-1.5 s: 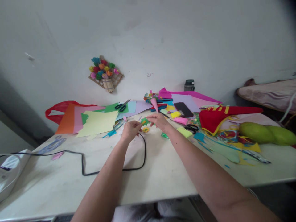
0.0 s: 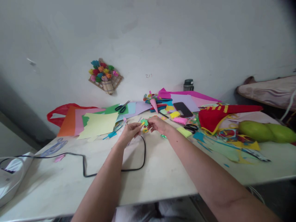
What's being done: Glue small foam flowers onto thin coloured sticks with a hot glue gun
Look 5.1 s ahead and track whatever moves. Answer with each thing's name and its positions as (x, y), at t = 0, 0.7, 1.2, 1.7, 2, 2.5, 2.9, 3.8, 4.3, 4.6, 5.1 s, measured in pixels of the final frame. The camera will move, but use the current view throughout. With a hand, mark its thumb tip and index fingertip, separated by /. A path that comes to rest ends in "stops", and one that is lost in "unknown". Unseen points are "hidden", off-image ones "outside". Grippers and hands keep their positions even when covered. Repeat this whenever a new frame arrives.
green foam flower on yellow stick: (144, 123) (141, 120) (140, 119) (141, 121) (141, 122) (142, 124) (143, 125) (138, 121) (137, 121) (136, 119) (136, 119)
left hand: (143, 126)/(144, 128) (140, 124)/(139, 127) (140, 124)/(138, 125) (138, 126)/(138, 131) (139, 126)/(140, 126) (141, 128)/(141, 129) (141, 128)/(141, 129) (137, 125)/(136, 128) (137, 125)/(136, 127) (136, 123)/(134, 126) (136, 122)/(134, 125)
right hand: (146, 121)/(145, 124) (146, 120)/(145, 121) (146, 121)/(144, 122) (146, 119)/(144, 118) (143, 120)/(143, 119) (141, 122)/(143, 124) (142, 120)/(142, 123) (144, 118)/(145, 121) (144, 118)/(144, 121) (144, 118)/(146, 123) (142, 121)/(143, 123)

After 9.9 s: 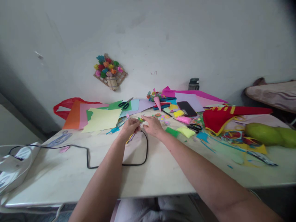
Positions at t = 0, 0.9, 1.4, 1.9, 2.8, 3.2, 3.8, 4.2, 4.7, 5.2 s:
green foam flower on yellow stick: (141, 119) (140, 117) (143, 117) (143, 118) (143, 125) stops
left hand: (143, 121)/(140, 125) (141, 121)/(139, 123) (142, 122)/(141, 125) (142, 122)/(139, 126) (141, 127)/(138, 131) stops

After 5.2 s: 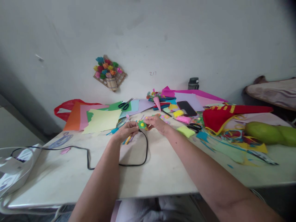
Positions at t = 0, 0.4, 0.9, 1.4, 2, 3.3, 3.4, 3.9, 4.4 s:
right hand: (143, 121)/(144, 125) (141, 120)/(143, 123) (143, 117)/(143, 121) (142, 119)/(143, 121) (143, 119)/(144, 117) (143, 122)/(145, 122) (143, 122)/(145, 123) (144, 121)/(144, 122) (146, 118)/(146, 119)

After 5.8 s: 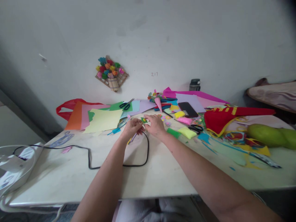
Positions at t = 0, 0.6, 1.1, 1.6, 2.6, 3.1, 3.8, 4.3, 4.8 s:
green foam flower on yellow stick: (144, 120) (143, 121) (143, 121) (143, 121) (144, 118) (148, 122) (149, 125) stops
right hand: (146, 124)/(143, 116) (145, 124)/(143, 118) (146, 121)/(143, 120) (146, 121)/(143, 119) (146, 119)/(145, 120) (150, 119)/(151, 121) (151, 125)/(153, 127) stops

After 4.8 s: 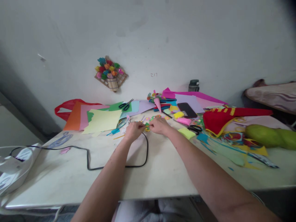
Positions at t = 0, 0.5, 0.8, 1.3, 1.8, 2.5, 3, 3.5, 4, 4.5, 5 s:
green foam flower on yellow stick: (147, 126) (146, 126) (146, 125) (146, 124) (141, 120) (141, 118) (142, 118) (143, 119) (140, 116) (138, 114) (139, 116)
left hand: (144, 127)/(144, 128) (143, 127)/(144, 126) (144, 126)/(144, 126) (146, 127)/(147, 129) (144, 121)/(142, 123) (141, 121)/(141, 122) (143, 121)/(142, 124) (144, 122)/(144, 124) (141, 118)/(140, 121) (140, 117)/(141, 118) (141, 118)/(142, 119)
right hand: (151, 126)/(151, 128) (149, 126)/(149, 127) (147, 126)/(148, 127) (147, 126)/(149, 126) (151, 119)/(152, 121) (148, 118)/(147, 119) (145, 121)/(144, 125) (146, 119)/(146, 123) (154, 118)/(153, 118) (140, 125)/(139, 127) (137, 126)/(140, 129)

